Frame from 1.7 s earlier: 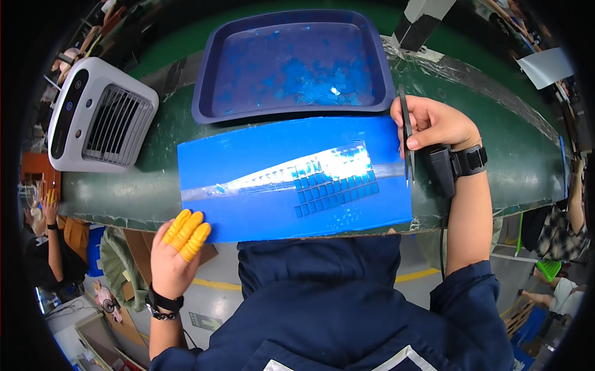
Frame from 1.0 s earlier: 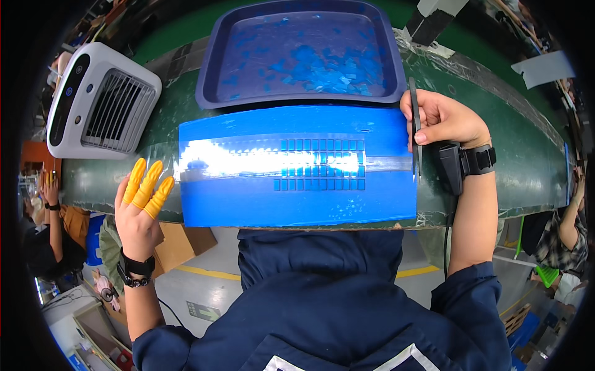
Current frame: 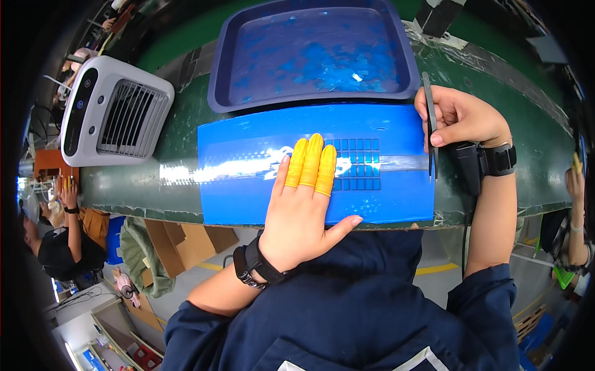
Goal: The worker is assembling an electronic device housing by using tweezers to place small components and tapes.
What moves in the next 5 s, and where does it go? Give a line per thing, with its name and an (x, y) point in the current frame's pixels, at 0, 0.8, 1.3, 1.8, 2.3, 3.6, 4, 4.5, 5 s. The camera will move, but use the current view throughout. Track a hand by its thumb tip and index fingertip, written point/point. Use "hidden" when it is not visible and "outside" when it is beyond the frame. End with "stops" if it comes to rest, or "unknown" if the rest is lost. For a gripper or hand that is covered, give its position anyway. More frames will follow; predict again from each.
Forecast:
black tweezers: (431, 125) (425, 109) (555, 145) (545, 133) (525, 194) (398, 163) (347, 123) (328, 115) (329, 117)
clear film sheet of blue adhesive pads: (268, 164) (288, 168) stops
black plastic device housing: hidden (551, 142) (532, 136) (490, 86) (226, 94) (263, 123) (293, 138) stops
small blue adhesive pad: hidden hidden hidden hidden hidden (338, 184) (278, 161) (264, 154) (266, 156)
left hand: (354, 215)/(329, 152) (381, 228)/(382, 166) (228, 204)/(198, 167) (270, 179)/(248, 90) (194, 166)/(275, 83) (240, 132)/(252, 79) (267, 206)/(274, 101) (271, 213)/(273, 100) unknown
right hand: (433, 144)/(426, 120) (424, 132)/(413, 116) (537, 165)/(551, 146) (511, 167)/(538, 126) (550, 189)/(515, 172) (397, 160)/(417, 145) (351, 103)/(377, 83) (325, 100)/(349, 78) (326, 101)/(350, 79)

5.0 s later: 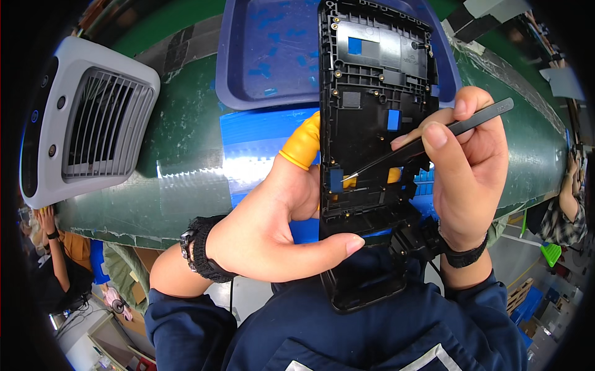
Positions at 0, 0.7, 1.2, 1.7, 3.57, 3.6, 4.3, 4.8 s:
black tweezers: (428, 140) (423, 137) (416, 135) (442, 152) (471, 56) (470, 56) (463, 48) (458, 52)
black plastic device housing: (373, 156) (372, 157) (361, 160) (341, 207) (417, 126) (418, 124) (428, 113) outside
small blue adhesive pad: (337, 180) (333, 175) (321, 168) hidden hidden hidden hidden hidden
right hand: (433, 124)/(451, 100) (429, 124)/(445, 98) (419, 125)/(438, 101) (440, 169)/(478, 110) (482, 54)/(477, 58) (480, 54)/(475, 58) (476, 46)/(464, 56) (468, 48)/(464, 50)

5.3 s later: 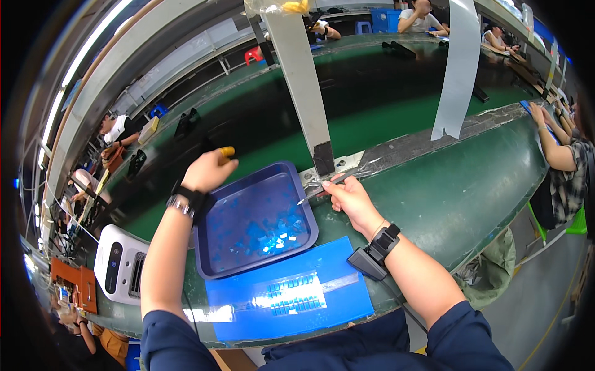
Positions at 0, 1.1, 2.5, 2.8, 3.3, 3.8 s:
black tweezers: (323, 189) (328, 188) (329, 188) (334, 177) (337, 173) (339, 168)
black plastic device housing: (213, 148) (196, 186) (196, 186) (196, 186) hidden hidden
left hand: (237, 166)/(230, 155) (204, 163)/(197, 159) (146, 314)/(156, 308) (129, 317)/(147, 311) unknown
right hand: (328, 183)/(333, 181) (330, 179)/(333, 182) (332, 182)/(335, 186) (344, 170)/(341, 179) (340, 169)/(334, 173) (348, 159)/(336, 159)

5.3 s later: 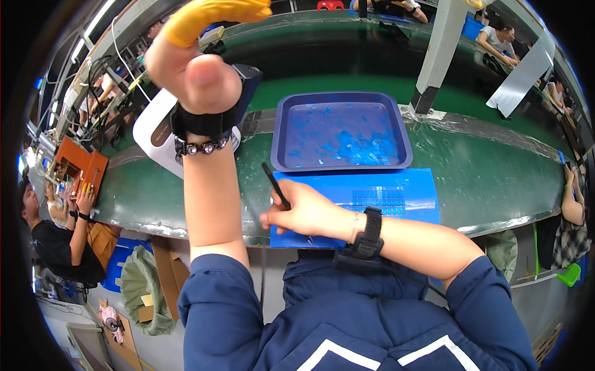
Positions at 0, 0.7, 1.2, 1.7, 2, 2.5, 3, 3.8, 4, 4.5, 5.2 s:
black tweezers: (282, 197) (429, 126) (447, 146) (453, 141) (450, 144) (450, 145) (451, 144) (446, 147) (448, 146) (461, 134) (466, 132)
left hand: (173, 77)/outside (297, 115)/(303, 119) (237, 108)/(261, 105) (242, 108)/(264, 102) (247, 107)/(264, 105) (242, 99)/(273, 98) (279, 50)/(300, 52) (250, 58)/(271, 53) (249, 63)/(270, 57) (256, 66)/(278, 60) (264, 156)/(294, 171)
right hand: (265, 217)/(283, 204) (428, 103)/(428, 115) (455, 119)/(452, 130) (457, 120)/(457, 132) (454, 120)/(454, 131) (453, 121)/(451, 131) (455, 118)/(454, 129) (451, 123)/(450, 136) (455, 122)/(454, 134) (466, 113)/(465, 121) (465, 117)/(464, 123)

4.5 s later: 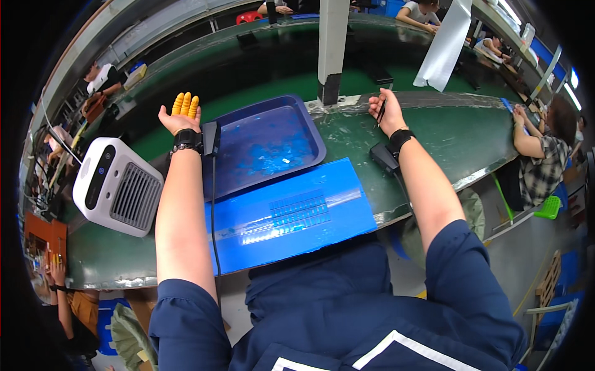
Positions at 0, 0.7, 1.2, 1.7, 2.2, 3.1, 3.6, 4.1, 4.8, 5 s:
black tweezers: (381, 111) (386, 108) (399, 118) (416, 132) (438, 153) (310, 232) (316, 208) (319, 200) (292, 201) (293, 202)
black plastic device housing: (374, 70) (374, 70) (355, 50) (353, 56) (335, 144) (227, 230) (233, 234) (243, 237) (278, 231) (278, 232)
small blue adhesive pad: hidden hidden hidden hidden hidden hidden (280, 232) (286, 227) (260, 239) (261, 240)
left hand: (163, 105)/(182, 93) (165, 198)/(191, 205) (162, 254)/(171, 245) (175, 258)/(185, 245) (212, 263)/(209, 245) (216, 233)/(212, 211) (218, 238)/(211, 216) (229, 257)/(214, 213) (272, 265)/(251, 206) (275, 266)/(251, 207)
right hand: (382, 89)/(383, 98) (382, 93)/(382, 100) (363, 79)/(379, 71) (370, 81)/(383, 71) (422, 189)/(430, 159) (302, 240)/(303, 224) (310, 211)/(318, 200) (319, 192)/(325, 185) (287, 195)/(297, 180) (287, 196)/(297, 182)

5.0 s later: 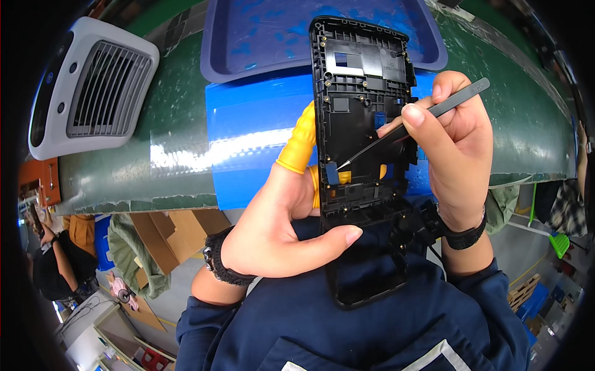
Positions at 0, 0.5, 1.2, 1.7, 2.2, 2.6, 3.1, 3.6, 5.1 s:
black tweezers: (416, 123) (408, 120) (449, 112) (385, 110) (391, 116) (400, 132) (439, 19) (445, 26) (454, 21)
black plastic device housing: (363, 161) (359, 154) (318, 146) (320, 215) (320, 218) (315, 218) (324, 211) outside hidden
small blue adhesive pad: (332, 173) (327, 167) (308, 178) (295, 186) (300, 188) hidden hidden hidden hidden
left hand: (352, 232)/(324, 103) (349, 221)/(324, 98) (276, 118)/(288, 75) (285, 229)/(327, 142) (299, 228)/(338, 153) (287, 222)/(320, 161) (246, 258)/(293, 144) unknown
right hand: (414, 110)/(432, 92) (402, 108)/(424, 92) (446, 100)/(469, 83) (356, 123)/(389, 88) (366, 128)/(399, 92) (379, 140)/(411, 105) (430, 16)/(441, 11) (447, 20)/(452, 24) (478, 26)/(471, 25)

